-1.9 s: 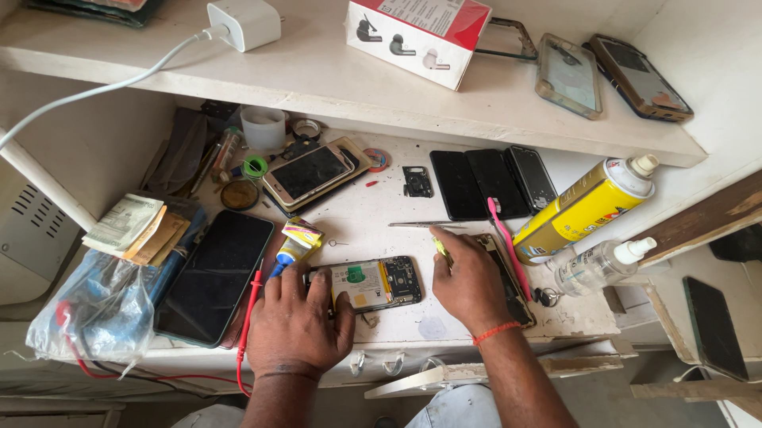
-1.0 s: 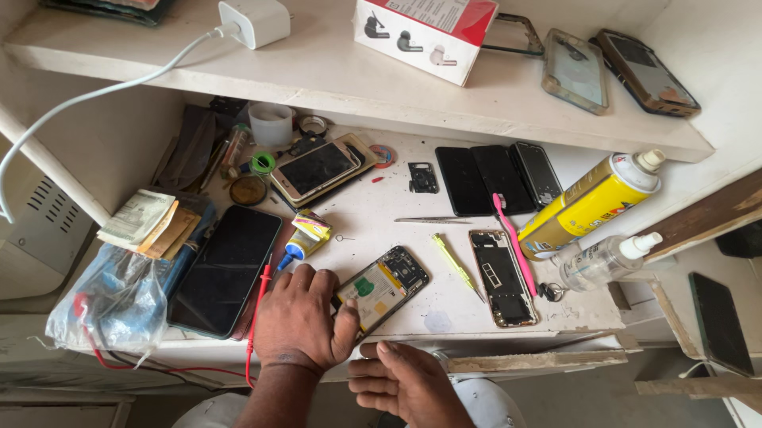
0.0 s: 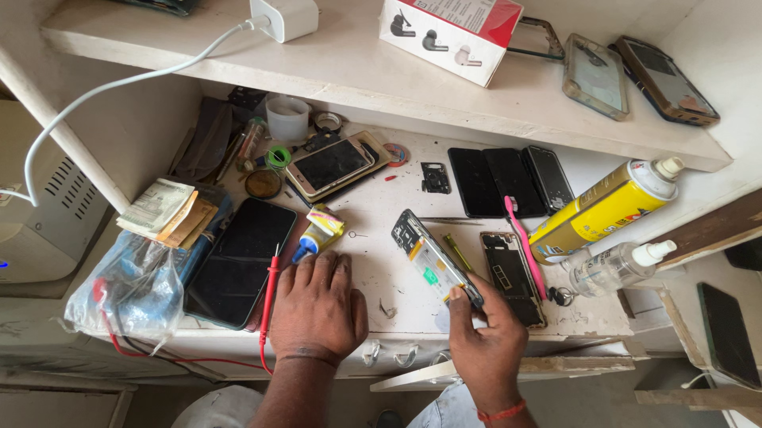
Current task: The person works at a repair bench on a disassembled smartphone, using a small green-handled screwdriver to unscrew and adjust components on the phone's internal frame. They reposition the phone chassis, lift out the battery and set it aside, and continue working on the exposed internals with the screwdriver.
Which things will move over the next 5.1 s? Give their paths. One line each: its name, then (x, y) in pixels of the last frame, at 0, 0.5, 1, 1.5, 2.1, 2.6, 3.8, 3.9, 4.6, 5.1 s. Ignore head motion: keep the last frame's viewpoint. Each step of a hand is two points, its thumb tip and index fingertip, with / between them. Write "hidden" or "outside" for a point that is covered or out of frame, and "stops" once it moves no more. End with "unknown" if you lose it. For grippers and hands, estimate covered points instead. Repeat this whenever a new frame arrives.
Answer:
opened smartphone with exposed battery and green sticker: (437, 263) (411, 268) (418, 256) (422, 251) (424, 242) (422, 246) (413, 291) (405, 304) (405, 287) (406, 287)
small black motherboard cover plate: (408, 232) hidden hidden hidden hidden hidden (378, 259) (370, 270) stops
left hand: (353, 288)/(342, 254) (354, 291)/(339, 250) (354, 291)/(339, 252) (354, 291)/(341, 255) (357, 291)/(341, 256) (355, 290)/(341, 257) (363, 282)/(335, 248) (360, 289)/(339, 264) (366, 291)/(342, 284) (369, 294)/(339, 286)
right hand: (455, 293)/(464, 273) (427, 304)/(430, 277) (439, 283)/(438, 256) (447, 277)/(439, 252) (448, 269)/(424, 250) (445, 269)/(421, 252) (462, 294)/(442, 281) (450, 303)/(431, 292) (425, 287)/(433, 266) (424, 279)/(434, 255)

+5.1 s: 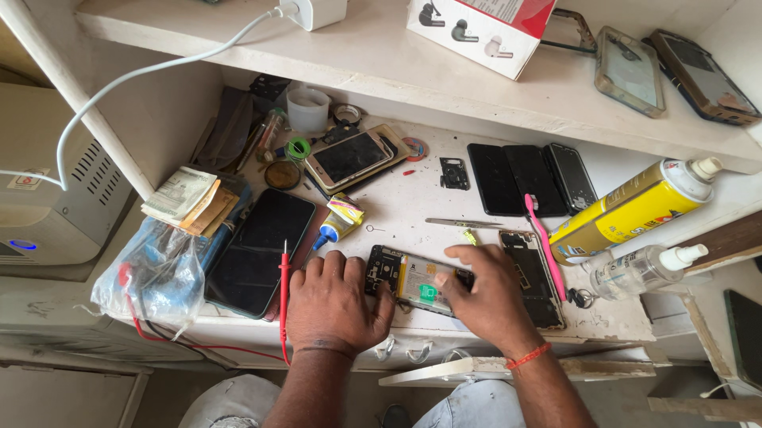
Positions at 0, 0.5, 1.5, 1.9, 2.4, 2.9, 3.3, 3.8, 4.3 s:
left hand: (383, 289)/(354, 279) (391, 285)/(369, 236) (390, 286)/(370, 241) (394, 296)/(369, 238) (393, 290)/(367, 241) (397, 292)/(358, 256) (398, 292)/(359, 252) (399, 291)/(361, 247) (400, 291)/(356, 256)
right hand: (439, 276)/(449, 251) (431, 253)/(404, 266) (420, 244)/(402, 261) (408, 250)/(399, 262) (409, 256)/(403, 254) (401, 284)/(395, 249) (392, 268)/(400, 253) (389, 255)/(398, 250) (390, 253)/(399, 251)

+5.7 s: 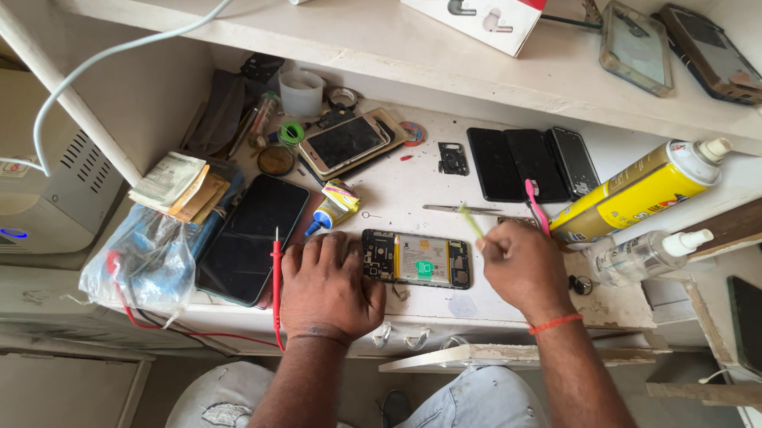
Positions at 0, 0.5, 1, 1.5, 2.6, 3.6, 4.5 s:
small green-handled screwdriver: (476, 228) (403, 225) (405, 230) (384, 234) (370, 225) (398, 223) (394, 228)
left hand: (374, 281)/(356, 245) (368, 283)/(355, 247) (366, 281)/(354, 242) (367, 279)/(358, 242) (364, 278)/(346, 245) (361, 277)/(350, 249) (357, 278)/(347, 243)
right hand: (480, 239)/(488, 245) (392, 239)/(433, 185) (392, 241)/(428, 193) (378, 244)/(391, 199) (346, 243)/(344, 193) (366, 238)/(378, 191) (378, 224)/(371, 180)

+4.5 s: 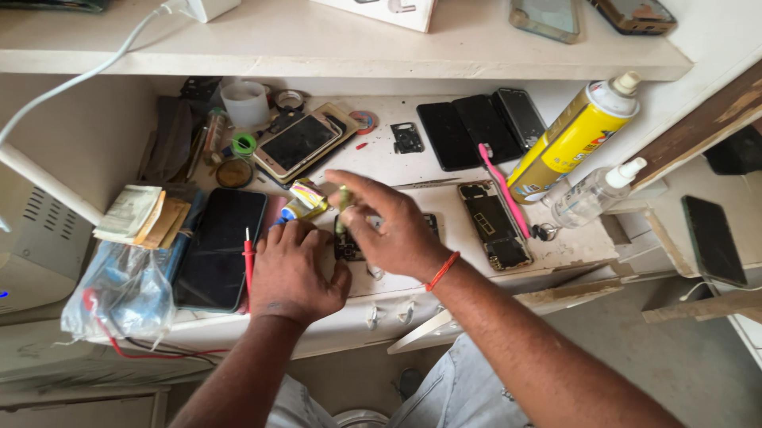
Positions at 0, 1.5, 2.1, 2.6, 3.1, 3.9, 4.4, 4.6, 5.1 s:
small green-handled screwdriver: (342, 214) (348, 206) (384, 190) (453, 211) (445, 217) stops
small black motherboard cover plate: (349, 241) (349, 241) (349, 241) (349, 241) (349, 241) (351, 236) (385, 189) (372, 195) (362, 186)
right hand: (347, 215)/(330, 174) (345, 217)/(339, 175) (391, 190)/(399, 153) (459, 219)/(464, 211) (373, 267)/(364, 216) (373, 266)/(370, 218) (401, 218)/(410, 180) (386, 219)/(396, 185) (396, 265)/(393, 213)

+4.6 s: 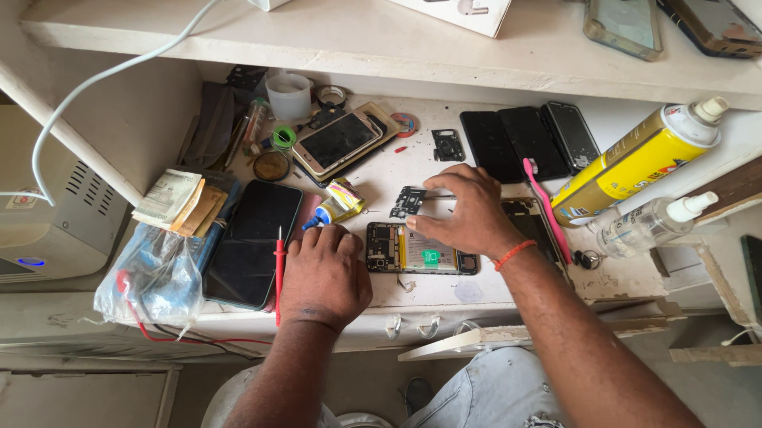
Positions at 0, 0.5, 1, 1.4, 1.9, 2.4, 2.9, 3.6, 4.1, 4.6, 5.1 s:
opened smartphone with exposed battery and green sticker: (423, 248) (423, 248) (423, 254) (430, 251) (449, 284) (417, 252) (442, 259) (421, 265) stops
left hand: (355, 264)/(353, 250) (357, 263)/(354, 249) (356, 264)/(354, 250) (354, 265)/(352, 252) (356, 263)/(355, 249) (355, 266)/(351, 252) (367, 266)/(354, 251) (416, 334)/(390, 242) (413, 344)/(391, 243) (413, 336)/(393, 242) (413, 336)/(403, 246)
right hand: (414, 226)/(428, 192) (421, 274)/(424, 221) (418, 287)/(428, 223) (422, 259)/(431, 216) (441, 317)/(445, 242) (394, 273)/(426, 217) (419, 274)/(456, 224) (425, 259)/(435, 240) (439, 246)/(441, 243) (439, 249)/(442, 243) (440, 254)/(443, 238)

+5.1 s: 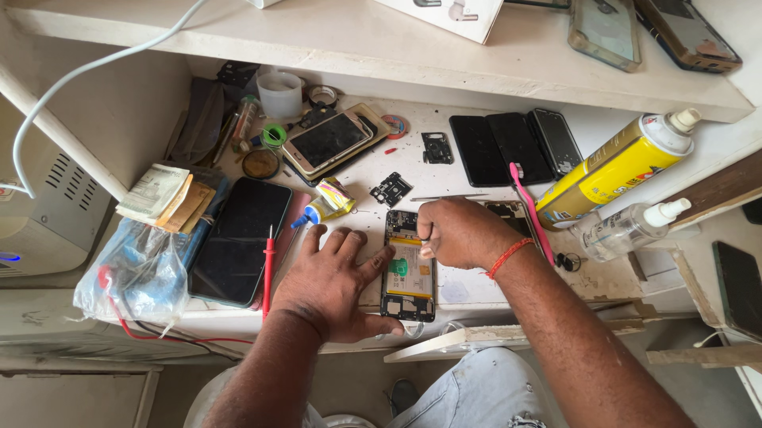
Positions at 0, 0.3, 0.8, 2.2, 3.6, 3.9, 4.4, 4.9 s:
left hand: (399, 336)/(392, 246) (399, 335)/(390, 246) (399, 333)/(388, 247) (400, 333)/(378, 240) (401, 331)/(375, 250) (403, 329)/(376, 242) (402, 329)/(383, 245) (405, 331)/(389, 225)
right hand: (427, 255)/(431, 239) (428, 250)/(434, 242) (430, 252)/(430, 238) (396, 265)/(410, 275) (391, 246)/(410, 260) (390, 241)/(411, 258) (389, 244)/(411, 259) (472, 226)/(471, 224)

